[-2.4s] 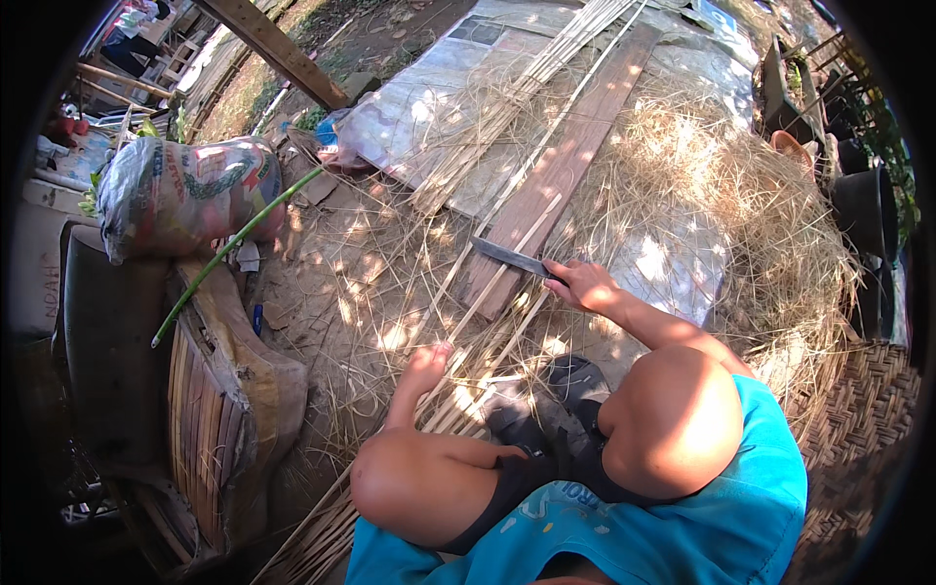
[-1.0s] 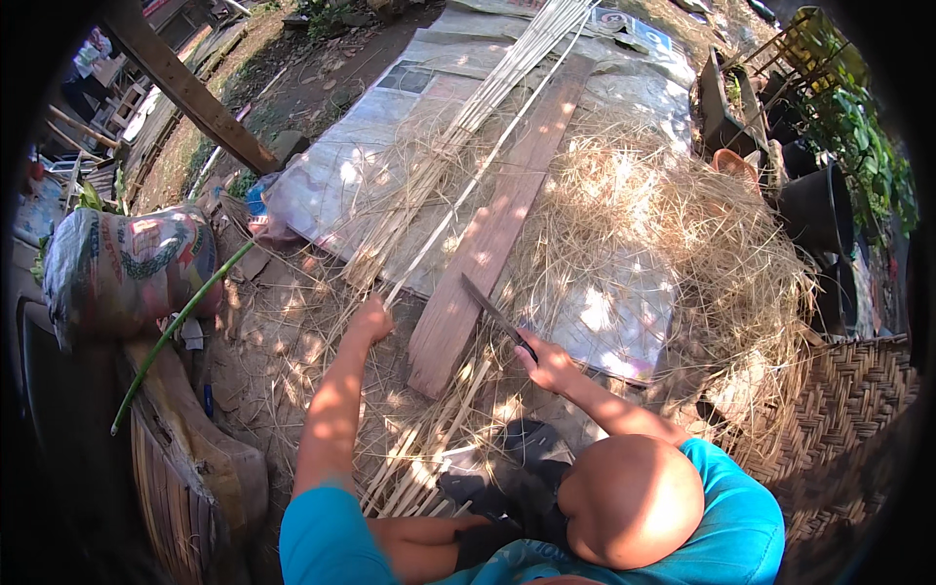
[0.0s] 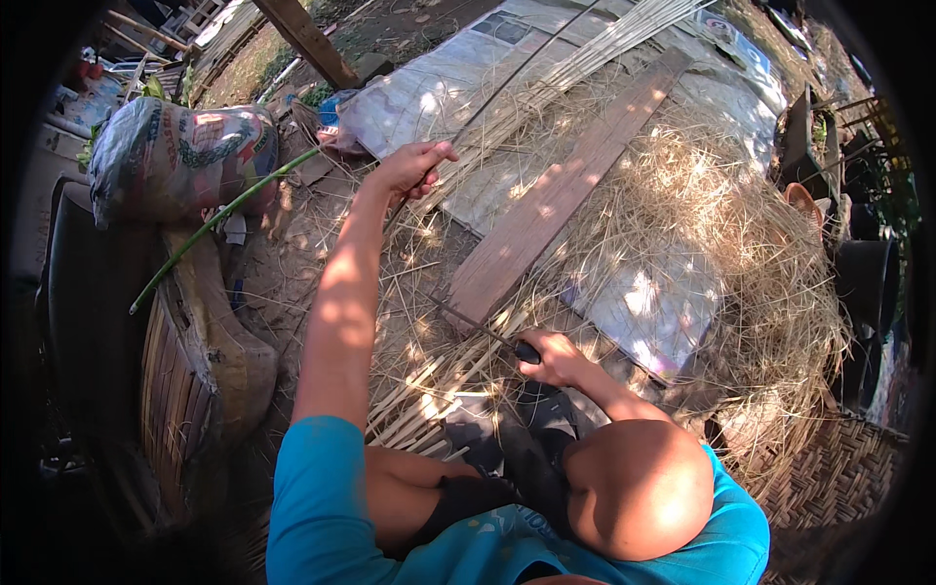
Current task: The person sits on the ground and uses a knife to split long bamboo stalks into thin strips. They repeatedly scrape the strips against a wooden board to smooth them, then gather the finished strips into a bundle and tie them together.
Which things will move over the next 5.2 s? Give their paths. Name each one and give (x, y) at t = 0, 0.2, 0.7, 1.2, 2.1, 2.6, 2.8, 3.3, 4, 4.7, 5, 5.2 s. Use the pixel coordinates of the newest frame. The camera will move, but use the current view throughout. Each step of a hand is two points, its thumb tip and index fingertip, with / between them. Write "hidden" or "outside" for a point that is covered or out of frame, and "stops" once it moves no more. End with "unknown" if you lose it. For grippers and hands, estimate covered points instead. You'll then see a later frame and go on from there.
knife with dark handle: (494, 335) (495, 372) (521, 245) (440, 394) (517, 318) (539, 264) (547, 249) (502, 295) (627, 197) (504, 283) (474, 314) (597, 218)
long thin bamboo strip: (471, 120) (538, 175) (563, 186) (562, 186) (544, 199) (533, 229) (530, 243) (496, 254) (507, 267) (467, 303) (474, 300) (455, 327)
left hand: (449, 145)/(452, 164) (532, 193)/(531, 206) (562, 195)/(556, 198) (564, 189)/(558, 196) (538, 208)/(527, 203) (453, 330)/(454, 346) (443, 353)/(442, 351) (426, 360)/(420, 358) (423, 366)/(421, 370) (401, 390)/(402, 405) (407, 384)/(409, 400) (386, 393)/(390, 407)
right hand: (520, 366)/(519, 339) (502, 383)/(497, 375) (520, 335)/(522, 322) (507, 393)/(505, 387) (513, 342)/(515, 343) (564, 295)/(571, 277) (553, 281)/(562, 269) (548, 303)/(551, 291) (608, 234)/(617, 234) (551, 293)/(558, 281) (521, 321)/(523, 305) (596, 252)/(605, 246)

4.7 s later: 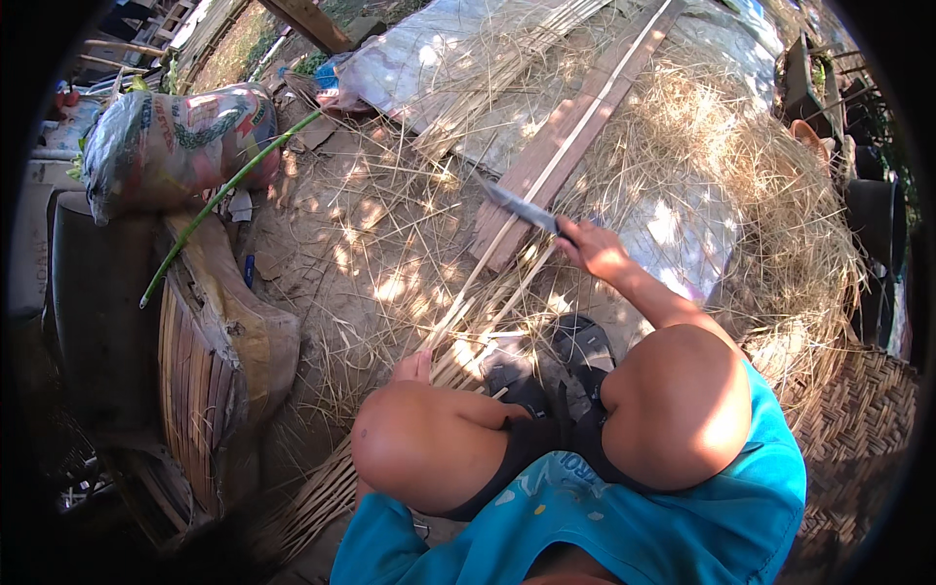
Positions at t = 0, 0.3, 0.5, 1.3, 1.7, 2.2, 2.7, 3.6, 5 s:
knife with dark handle: (534, 215) (505, 248) (620, 149) (531, 226) (674, 122) (643, 125) (658, 121) (558, 194) (617, 134)
long thin bamboo strip: (505, 230) (511, 225) (490, 256) (498, 226) (496, 233) (475, 271) (478, 264) (472, 275) (468, 276)
left hand: (433, 336)/(435, 353) (440, 330)/(442, 346) (418, 342)/(422, 357) (452, 300)/(444, 299) (442, 313)/(438, 318) (432, 342)/(426, 353) (422, 342)/(417, 355) (437, 325)/(429, 331) (446, 310)/(445, 316)
right hand: (583, 222)/(587, 212) (554, 252)/(554, 237) (623, 182)/(629, 177) (557, 256)/(560, 234) (658, 149)/(665, 151) (640, 161)/(648, 160) (646, 152)/(652, 156) (579, 230)/(581, 215) (616, 174)/(621, 171)

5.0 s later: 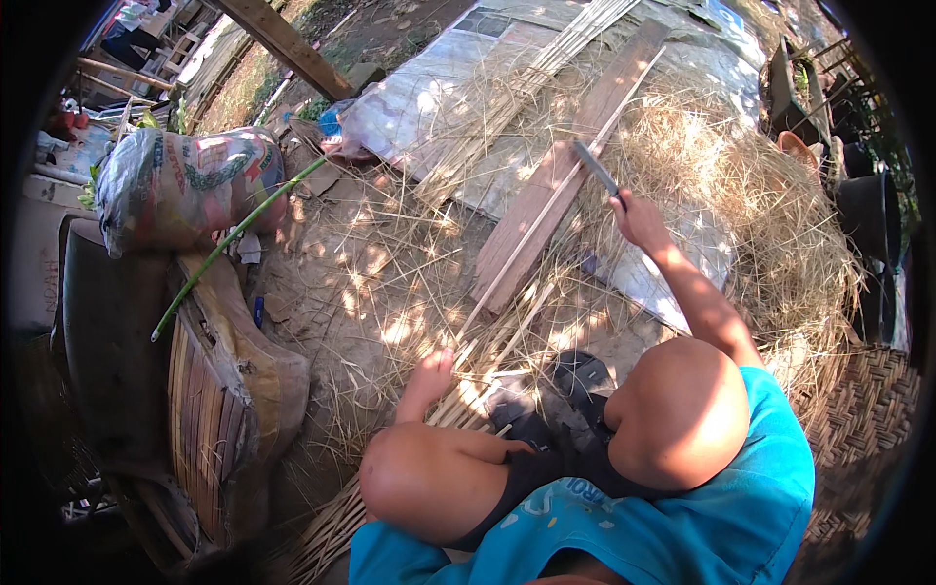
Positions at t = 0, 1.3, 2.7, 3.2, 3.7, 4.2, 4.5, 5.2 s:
knife with dark handle: (601, 173) (585, 194) (511, 267) (508, 296) (637, 170) (565, 217) (504, 292) (572, 203)
long thin bamboo strip: (468, 322) (463, 334) (457, 345) (458, 343) (417, 401) (443, 373) (434, 374) (428, 386)
left hand: (448, 355)/(449, 360) (453, 353)/(449, 345) (451, 355)/(450, 366) (461, 339)/(466, 353) (424, 391)/(423, 404) (458, 359)/(455, 358) (453, 351)/(454, 357) (453, 358)/(444, 363)
right hand: (602, 211)/(608, 208) (592, 230)/(600, 230) (553, 271)/(555, 260) (550, 279)/(552, 265) (632, 192)/(638, 189) (589, 251)/(592, 240) (553, 285)/(553, 268) (594, 242)/(597, 230)

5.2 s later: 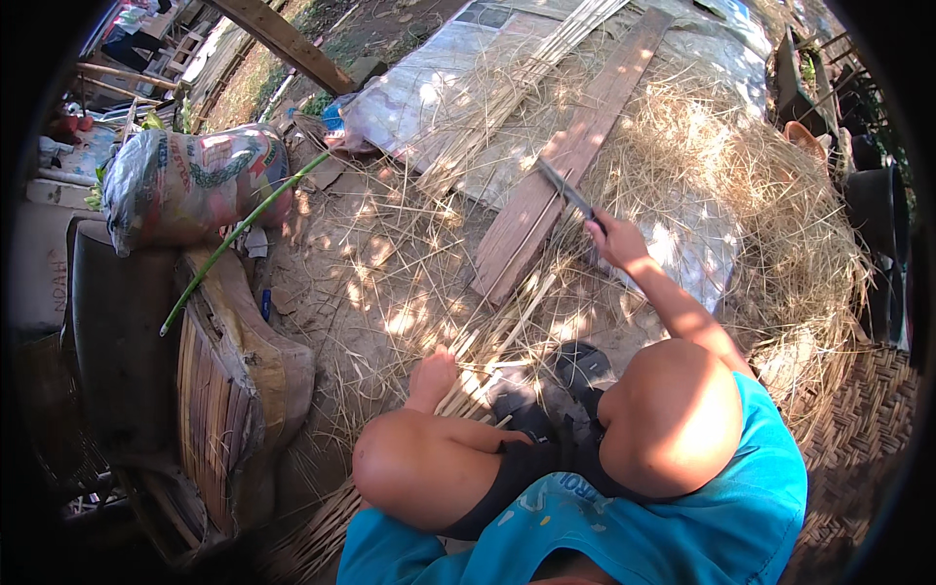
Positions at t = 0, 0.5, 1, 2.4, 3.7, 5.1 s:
knife with dark handle: (572, 195) (617, 162) (607, 173) (607, 205) stops
long thin bamboo strip: (430, 377) (426, 393) (422, 390) (372, 427) hidden hidden
bundle of bamboo strips: (456, 402) (456, 402) (456, 402) (456, 402) (385, 473) (315, 459)
left hand: (454, 350)/(446, 355) (449, 360)/(447, 378) (441, 359)/(440, 384) (428, 487)/(424, 489) (397, 443)/(411, 417) (289, 457)/(286, 438)
right hand: (593, 233)/(596, 221) (603, 201)/(609, 197) (616, 199)/(625, 191) (414, 343)/(433, 327) (447, 447)/(419, 411) (691, 49)/(751, 14)

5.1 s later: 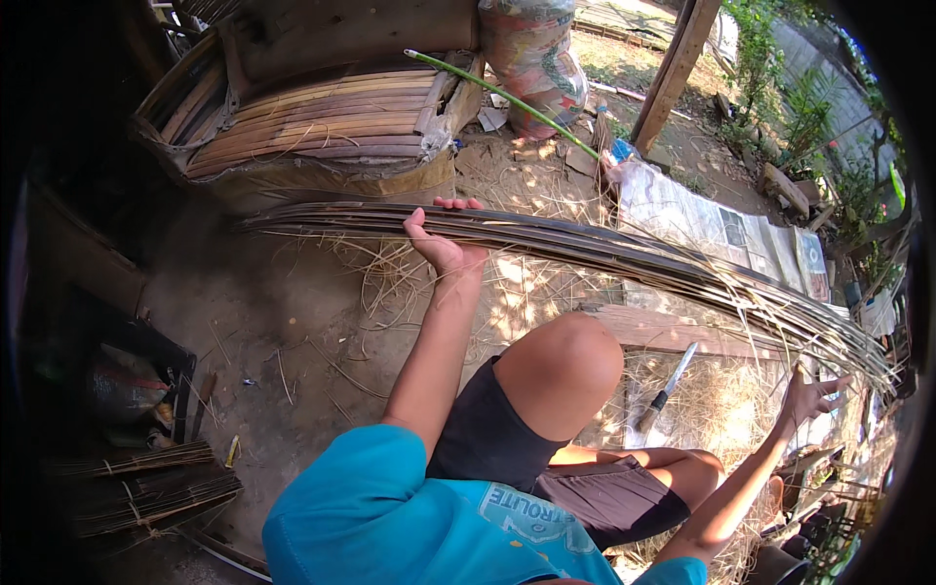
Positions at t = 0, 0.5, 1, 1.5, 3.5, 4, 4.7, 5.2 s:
bundle of bamboo strips: (548, 240) (606, 261) (698, 301) (750, 333) (694, 306) (665, 286) (687, 256) (711, 265)
left hand: (421, 208)/(443, 202) (599, 322)/(613, 304) (434, 276)/(450, 223) (450, 214)/(476, 166) (419, 171)/(442, 133) (429, 189)/(431, 150) (437, 196)/(442, 157) (477, 236)/(476, 193)
right hand: (807, 360)/(843, 377) (747, 257)/(735, 250) (834, 331)/(821, 302) (823, 399)/(816, 343) (711, 352)/(703, 314) (699, 290)/(695, 277) (737, 314)/(724, 261) (785, 291)/(755, 210)

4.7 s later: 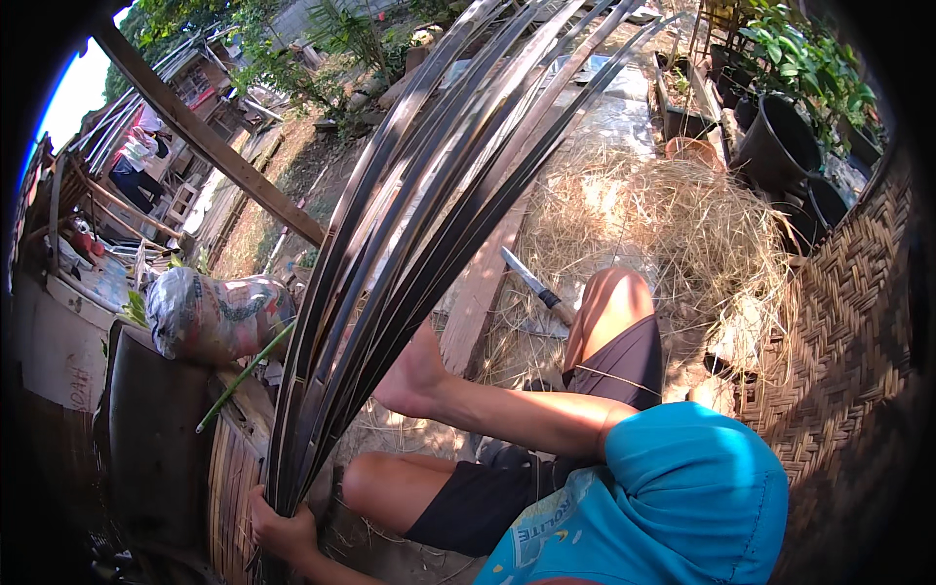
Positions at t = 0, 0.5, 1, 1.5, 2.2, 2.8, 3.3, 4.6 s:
bundle of bamboo strips: (366, 314) (364, 308) (388, 310) (438, 318) (555, 337) (523, 351) (486, 416) (448, 439)
left hand: (291, 498)/(263, 489) (316, 491)/(284, 485) (371, 500)/(337, 505) (468, 507)/(370, 483) (542, 515)/(505, 464) (475, 487)/(520, 471) (479, 471)/(488, 473) (452, 485)/(448, 488)
right hand: (407, 291)/(349, 310) (372, 253)/(297, 287) (388, 333)/(331, 340) (427, 280)/(415, 264) (554, 187)/(561, 200) (541, 260)/(527, 273) (477, 292)/(495, 255) (471, 410)/(478, 416)

